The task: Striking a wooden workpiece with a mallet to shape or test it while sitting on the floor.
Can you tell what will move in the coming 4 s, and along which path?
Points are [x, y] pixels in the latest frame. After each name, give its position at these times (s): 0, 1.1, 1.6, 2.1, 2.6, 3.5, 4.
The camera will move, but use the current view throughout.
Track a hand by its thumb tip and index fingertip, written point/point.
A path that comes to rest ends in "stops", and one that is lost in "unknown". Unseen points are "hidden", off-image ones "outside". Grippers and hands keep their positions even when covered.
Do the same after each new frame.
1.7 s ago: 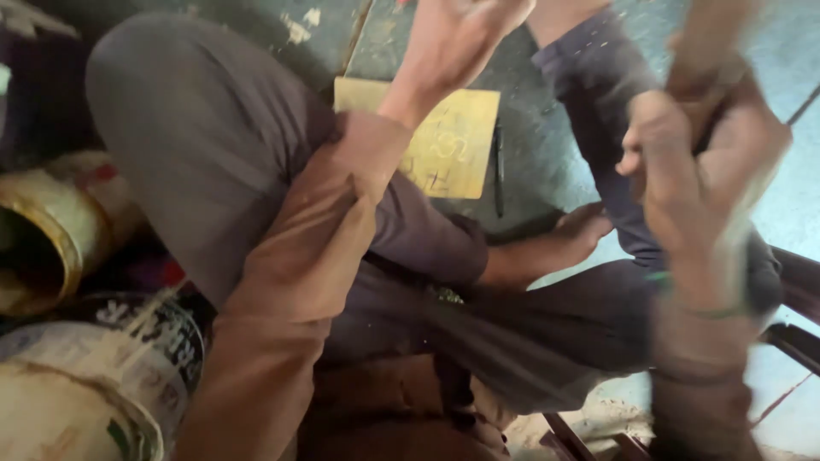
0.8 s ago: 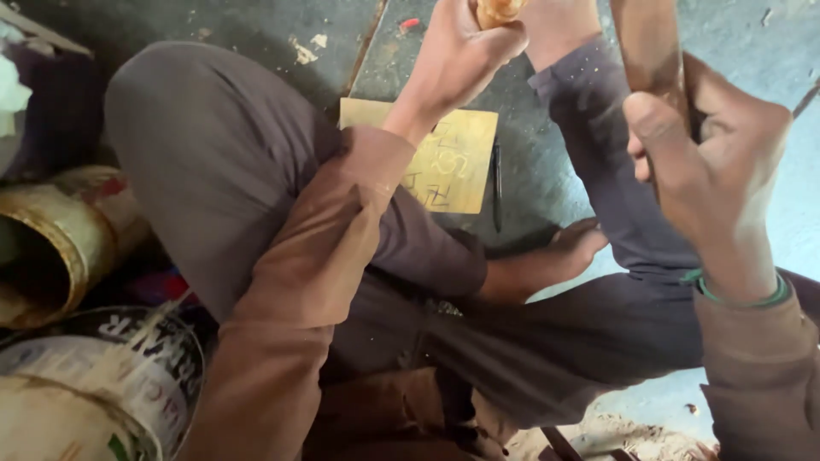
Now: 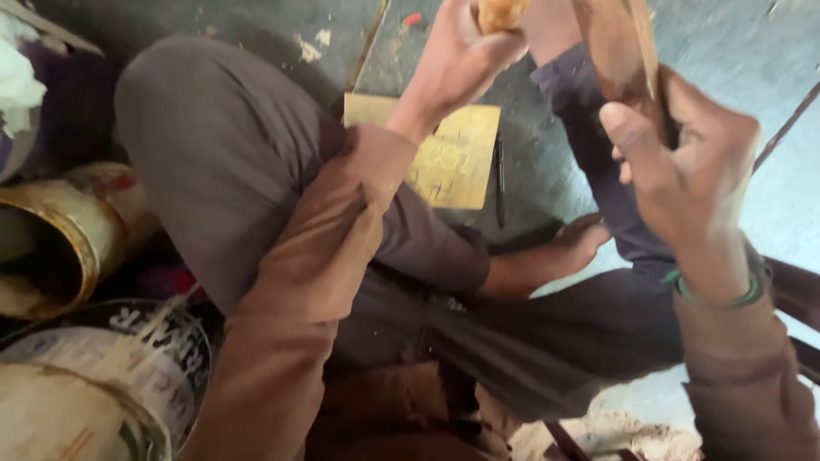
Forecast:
flat wooden mallet stick: [621, 54] [608, 141] [608, 129] [603, 123] [657, 97] [650, 73] [633, 73]
chisel with turned wooden handle: [497, 15] [462, 6] [496, 21] [461, 122] [458, 127] [454, 135] [526, 28]
left hand: [519, 38]/[510, 33] [516, 5]/[501, 26] [539, 27]/[515, 48] [536, 15]/[507, 45] unknown
right hand: [602, 109]/[624, 113] [580, 198]/[577, 207] [578, 195]/[575, 204] [574, 195]/[573, 206] [653, 152]/[642, 156] [662, 116]/[653, 137] [649, 124]/[642, 132]

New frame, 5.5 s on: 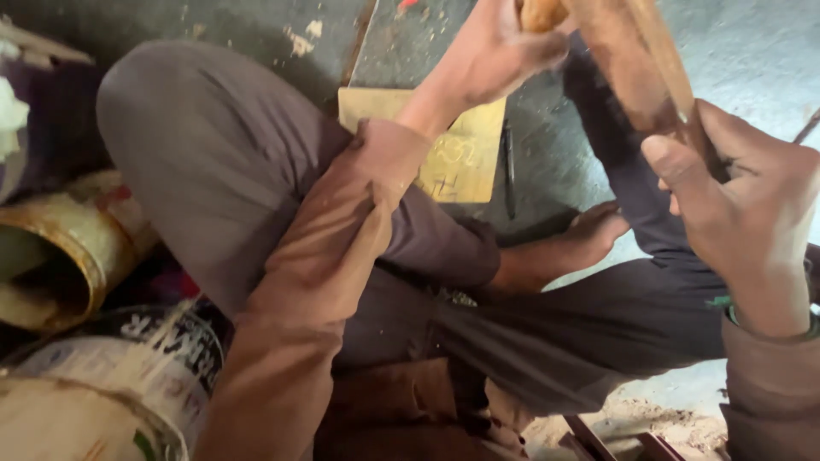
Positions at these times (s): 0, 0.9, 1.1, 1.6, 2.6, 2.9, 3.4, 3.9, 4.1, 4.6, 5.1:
flat wooden mallet stick: [638, 67] [736, 66] [731, 79] [759, 73] [629, 66] [651, 59] [697, 48] [612, 134] [581, 139] [598, 135] [501, 102]
chisel with turned wooden handle: [538, 15] [537, 19] [522, 2] [525, 9] [532, 22] [516, 24] [517, 20] outside [493, 55] [427, 77] [427, 73]
left hand: [556, 49]/[548, 29] [553, 54]/[548, 37] [545, 37]/[530, 41] [544, 36]/[524, 44] [545, 58]/[548, 30] [546, 58]/[550, 28] [537, 61]/[540, 34] [526, 14]/[503, 6] [503, 71]/[481, 55] [402, 98]/[413, 70] [417, 113]/[398, 73]
right hand: [661, 134]/[660, 121] [714, 124]/[690, 163] [712, 143]/[687, 189] [737, 133]/[702, 166] [651, 127]/[659, 136] [647, 127]/[647, 123] [671, 135]/[654, 156] [581, 208]/[578, 219] [559, 207]/[563, 213] [568, 206]/[571, 208] [481, 184]/[509, 169]

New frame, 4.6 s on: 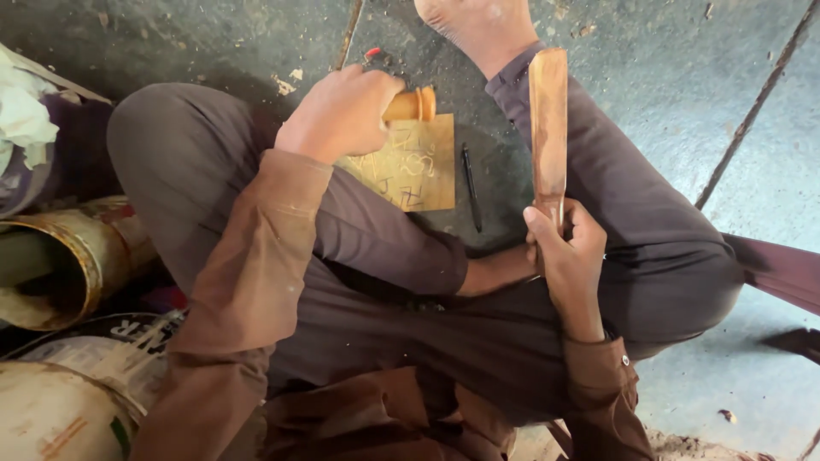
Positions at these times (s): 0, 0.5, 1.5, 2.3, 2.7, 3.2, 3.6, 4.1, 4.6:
flat wooden mallet stick: [548, 147] [467, 126] [536, 82] [588, 94] [582, 96] [573, 97] [537, 97] [457, 126] [485, 100]
chisel with turned wooden handle: [401, 106] [402, 104] [510, 82] [513, 83] [515, 79] [512, 70] [433, 45] [392, 7] [423, 38]
wooden board with carved symbols: [395, 161] [408, 161] [423, 147] [423, 147] [423, 147] [423, 147] [423, 147] [402, 168] [409, 164]
left hand: [381, 124]/[389, 102] [396, 137]/[378, 105] [515, 115]/[510, 106] [526, 119]/[520, 83] [534, 111]/[506, 103] [527, 98]/[526, 79] [464, 42]/[451, 52] outside/[439, 17] [461, 36]/[446, 64]
right hand: [529, 211]/[534, 213] [455, 197]/[480, 184] [498, 158]/[525, 148] [530, 156]/[557, 158] [528, 157]/[552, 158] [521, 159]/[548, 157] [496, 161]/[527, 156] [449, 193]/[475, 182] [458, 180]/[493, 167]

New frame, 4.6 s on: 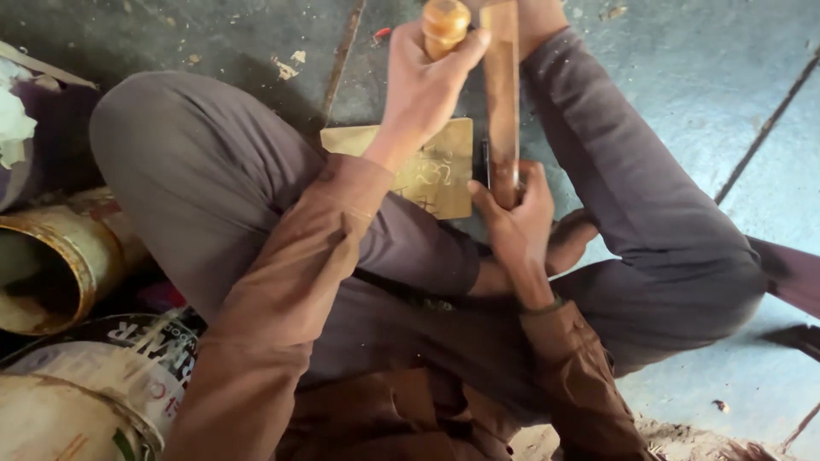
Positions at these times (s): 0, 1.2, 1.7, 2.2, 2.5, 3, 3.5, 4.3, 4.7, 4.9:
flat wooden mallet stick: [502, 100] [571, 90] [546, 75] [573, 81] [564, 80] [578, 76] [583, 77] [622, 76] [637, 102] [616, 107]
chisel with turned wooden handle: [441, 32] [469, 44] [467, 47] [472, 49] [471, 49] [475, 43] [474, 49] [477, 54] [464, 36] [471, 43]
left hand: [483, 32]/[464, 62] [496, 52]/[482, 57] [493, 62]/[488, 60] [492, 68]/[482, 68] [493, 67]/[476, 67] [496, 66]/[478, 66] [497, 70]/[484, 69] [500, 80]/[488, 79] [500, 49]/[484, 59] [502, 63]/[488, 71]
right hand: [470, 185]/[507, 172] [566, 153]/[580, 137] [575, 138]/[590, 118] [578, 133]/[590, 134] [578, 133]/[593, 138] [583, 131]/[597, 131] [582, 135]/[598, 125] [615, 140]/[614, 157] [626, 178]/[616, 184] [607, 180]/[597, 183]

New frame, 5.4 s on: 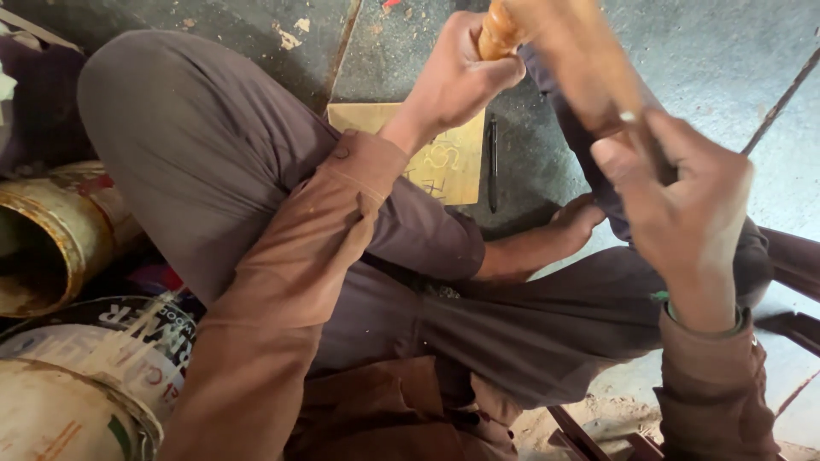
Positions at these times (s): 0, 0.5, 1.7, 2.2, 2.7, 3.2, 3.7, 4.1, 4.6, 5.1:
flat wooden mallet stick: [589, 70] [582, 71] [640, 141] [623, 146] [625, 160] [646, 159] [673, 164] [674, 165] [627, 164] [694, 175]
chisel with turned wooden handle: [497, 36] [493, 39] [582, 115] [575, 104] [575, 107] [574, 108] [570, 116] [568, 117] [572, 120] [575, 100]
left hand: [517, 66]/[500, 68] [512, 70]/[496, 67] [578, 150]/[577, 111] [577, 136]/[573, 119] [568, 146]/[555, 134] [569, 146]/[564, 135] [563, 145]/[555, 133] [560, 151]/[547, 143] [556, 154]/[550, 145] [570, 137]/[569, 112]
right hand: [609, 141]/[619, 149] [600, 143]/[612, 129] [618, 209]/[596, 211] [615, 224]/[607, 220] [619, 238]/[610, 235] [624, 239]/[610, 249] [616, 241]/[601, 240] [625, 242]/[607, 254] [603, 245]/[593, 249] [650, 245]/[622, 271]

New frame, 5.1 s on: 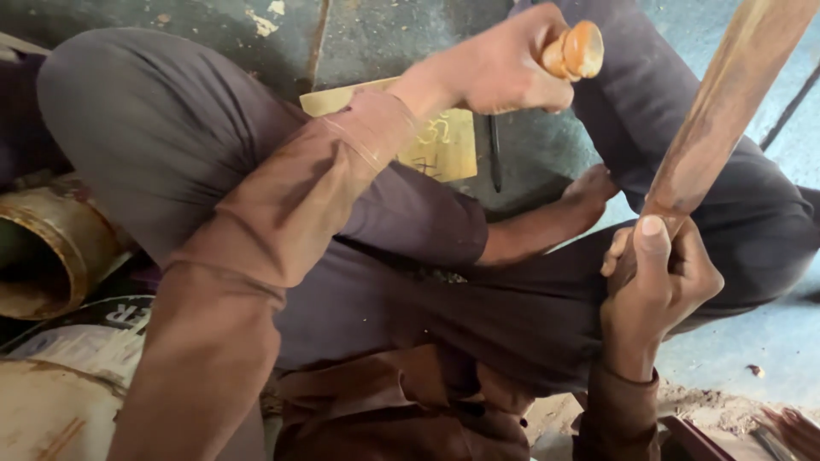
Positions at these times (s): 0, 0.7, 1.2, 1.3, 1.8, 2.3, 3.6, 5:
flat wooden mallet stick: [711, 128] [701, 118] [652, 106] [649, 118] [532, 53] [527, 73] [622, 22] outside
chisel with turned wooden handle: [568, 54] [526, 44] [463, 76] [432, 75] [405, 67] [471, 75] [424, 12] [433, 15]
wooden board with carved symbols: [430, 136] [430, 136] [430, 136] [430, 136] [412, 134] [419, 126] [372, 106] [372, 106]
left hand: [565, 97]/[564, 68] [527, 79]/[522, 49] [456, 94]/[467, 46] [429, 119]/[434, 53] [397, 118]/[406, 60] [444, 101]/[448, 71] [469, 7]/[453, 28] [463, 23]/[451, 34]
right hand: [659, 215]/[630, 247] [646, 206]/[627, 226] [595, 204]/[609, 198] [594, 205]/[608, 198] [476, 157]/[508, 138] [477, 167]/[504, 164] [589, 124]/[608, 123] [568, 47]/[587, 9]

